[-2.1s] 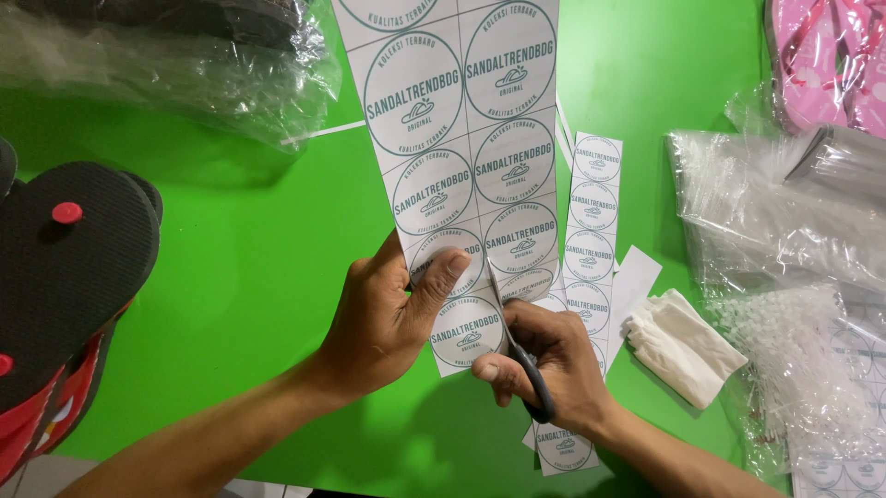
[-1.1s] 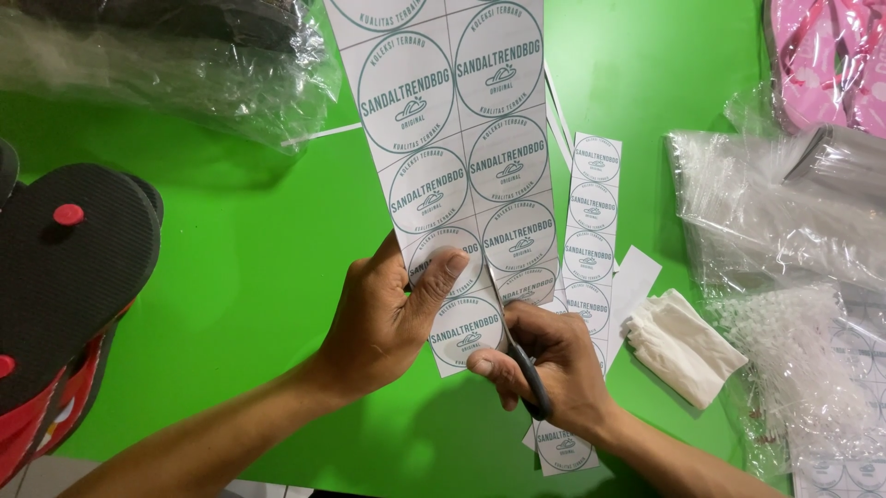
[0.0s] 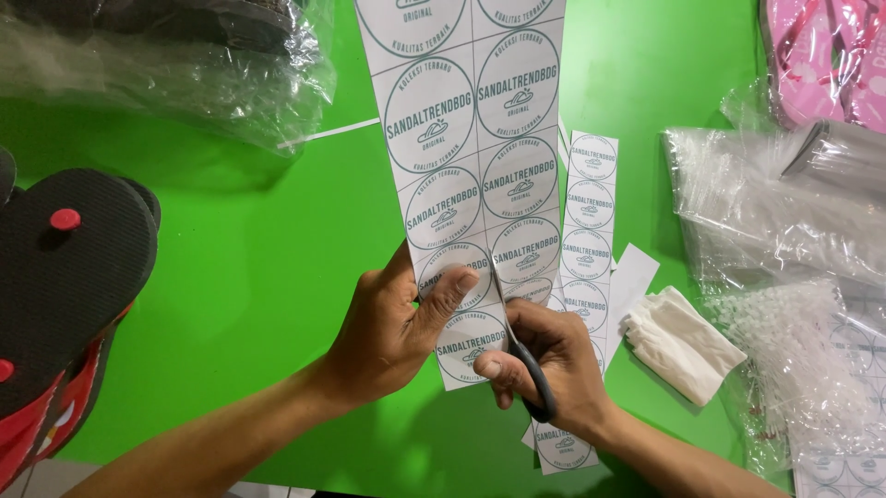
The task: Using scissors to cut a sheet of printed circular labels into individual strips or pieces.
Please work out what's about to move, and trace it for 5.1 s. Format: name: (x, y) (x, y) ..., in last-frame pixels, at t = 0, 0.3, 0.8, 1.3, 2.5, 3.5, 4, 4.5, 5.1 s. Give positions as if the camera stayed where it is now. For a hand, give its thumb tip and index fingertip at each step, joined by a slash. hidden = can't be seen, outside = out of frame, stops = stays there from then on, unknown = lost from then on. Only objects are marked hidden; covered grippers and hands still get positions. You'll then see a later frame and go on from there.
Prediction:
two-column sheet of circular labels: (479, 187) (477, 187) (475, 186) (487, 196) (488, 215) (482, 216) (479, 212) (493, 230) (492, 230)
left hand: (465, 280)/(467, 227) (466, 280)/(464, 221) (465, 281)/(466, 224) (475, 289)/(481, 236) (459, 278)/(451, 252) (461, 279)/(460, 241) (460, 279)/(458, 244) (471, 286)/(479, 249) (473, 288)/(480, 248)
right hand: (474, 359)/(492, 364) (472, 356)/(501, 366) (470, 356)/(518, 366) (476, 355)/(511, 366) (475, 365)/(512, 362) (474, 361)/(507, 365) (471, 360)/(503, 365) (479, 357)/(506, 358) (480, 354)/(508, 357)

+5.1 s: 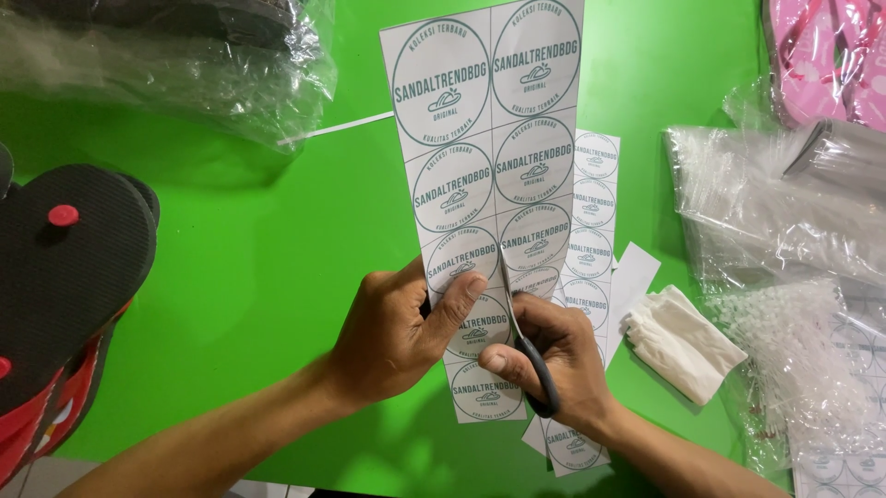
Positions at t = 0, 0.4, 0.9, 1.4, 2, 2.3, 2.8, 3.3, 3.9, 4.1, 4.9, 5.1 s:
two-column sheet of circular labels: (494, 228) (492, 227) (470, 238) (483, 259) (480, 260) (479, 259) (478, 256) (492, 273) (492, 274) (491, 272) (480, 285) (482, 291)
left hand: (475, 286)/(482, 245) (474, 285)/(480, 250) (443, 246)/(403, 293) (457, 274)/(461, 249) (456, 274)/(458, 255) (455, 272)/(458, 255) (453, 269)/(459, 246) (468, 284)/(472, 279) (467, 288)/(461, 295) (469, 287)/(468, 288) (454, 264)/(456, 264) (457, 269)/(459, 269)
right hand: (481, 353)/(509, 356) (480, 350)/(528, 359) (469, 365)/(496, 365) (479, 369)/(504, 362) (477, 367)/(516, 366) (474, 363)/(517, 365) (472, 361)/(520, 366) (482, 362)/(508, 360) (481, 358)/(503, 359) (480, 357)/(507, 360) (476, 371)/(490, 365) (478, 373)/(504, 365)

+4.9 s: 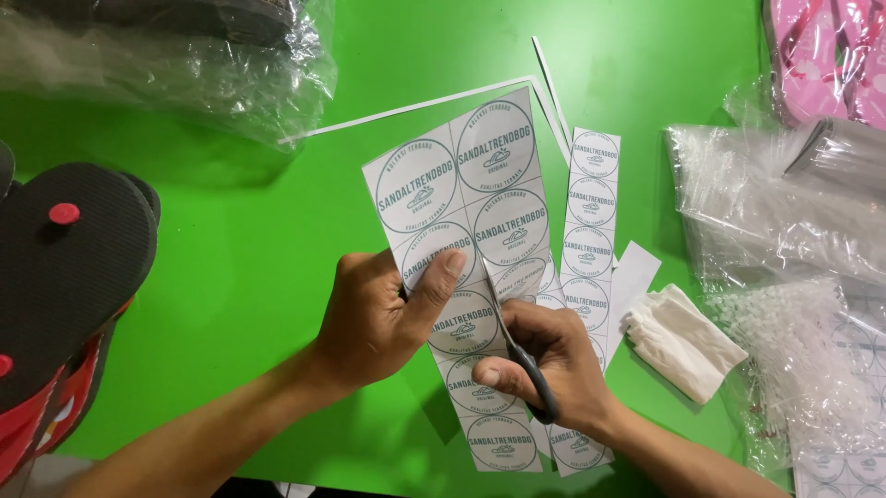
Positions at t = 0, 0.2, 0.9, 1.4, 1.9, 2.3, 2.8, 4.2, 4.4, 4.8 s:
two-column sheet of circular labels: (480, 284) (482, 289) (482, 289) (481, 288) (486, 301) (489, 311) (488, 306) (479, 328) stops
left hand: (454, 262)/(456, 262) (457, 268)/(459, 267) (455, 267)/(454, 275) (456, 265)/(461, 266) (465, 277)/(471, 268) (469, 282)/(468, 286) (467, 282)/(470, 280) (463, 274)/(441, 300) stops
right hand: (476, 369)/(490, 363) (478, 371)/(504, 364) (477, 367)/(501, 366) (473, 364)/(504, 365) (479, 365)/(502, 362) (480, 364)/(512, 362) (478, 359)/(511, 363) (477, 372)/(502, 364) stops

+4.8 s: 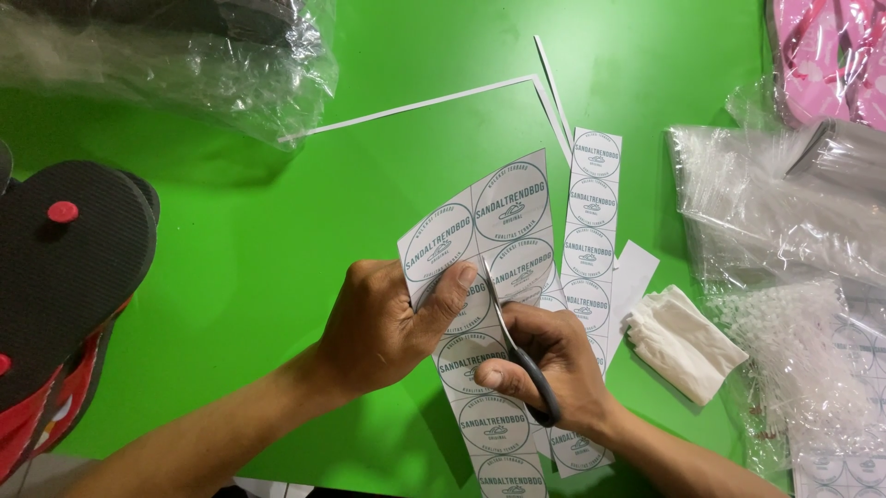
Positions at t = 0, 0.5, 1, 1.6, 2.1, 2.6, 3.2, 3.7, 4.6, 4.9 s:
two-column sheet of circular labels: (482, 329) (481, 330) (474, 331) (483, 341) (483, 340) (480, 339) (487, 349) (487, 349) (477, 355) (476, 355)
left hand: (465, 275)/(448, 299) (464, 276)/(446, 298) (459, 263)/(421, 309) (464, 276)/(441, 302) (464, 275)/(441, 303) (463, 275)/(449, 296) (475, 288)/(443, 321) (475, 288)/(444, 321) (465, 270)/(441, 304) (466, 269)/(439, 305)

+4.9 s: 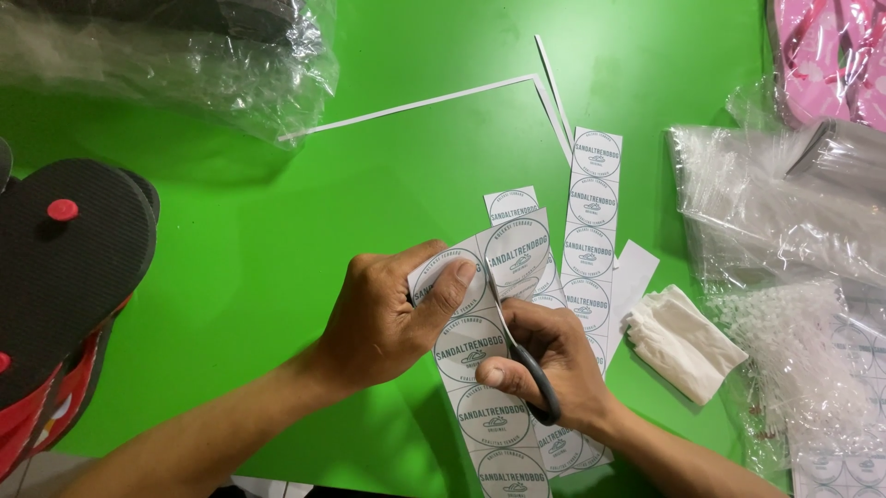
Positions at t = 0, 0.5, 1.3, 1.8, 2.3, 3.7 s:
left hand: (467, 269)/(439, 304) (465, 269)/(446, 301) (471, 275)/(450, 306) (478, 283)/(443, 314) (477, 280)/(442, 313) (483, 287)/(449, 320)
right hand: (478, 367)/(501, 365) (475, 366)/(497, 365) (476, 361)/(516, 365) stops

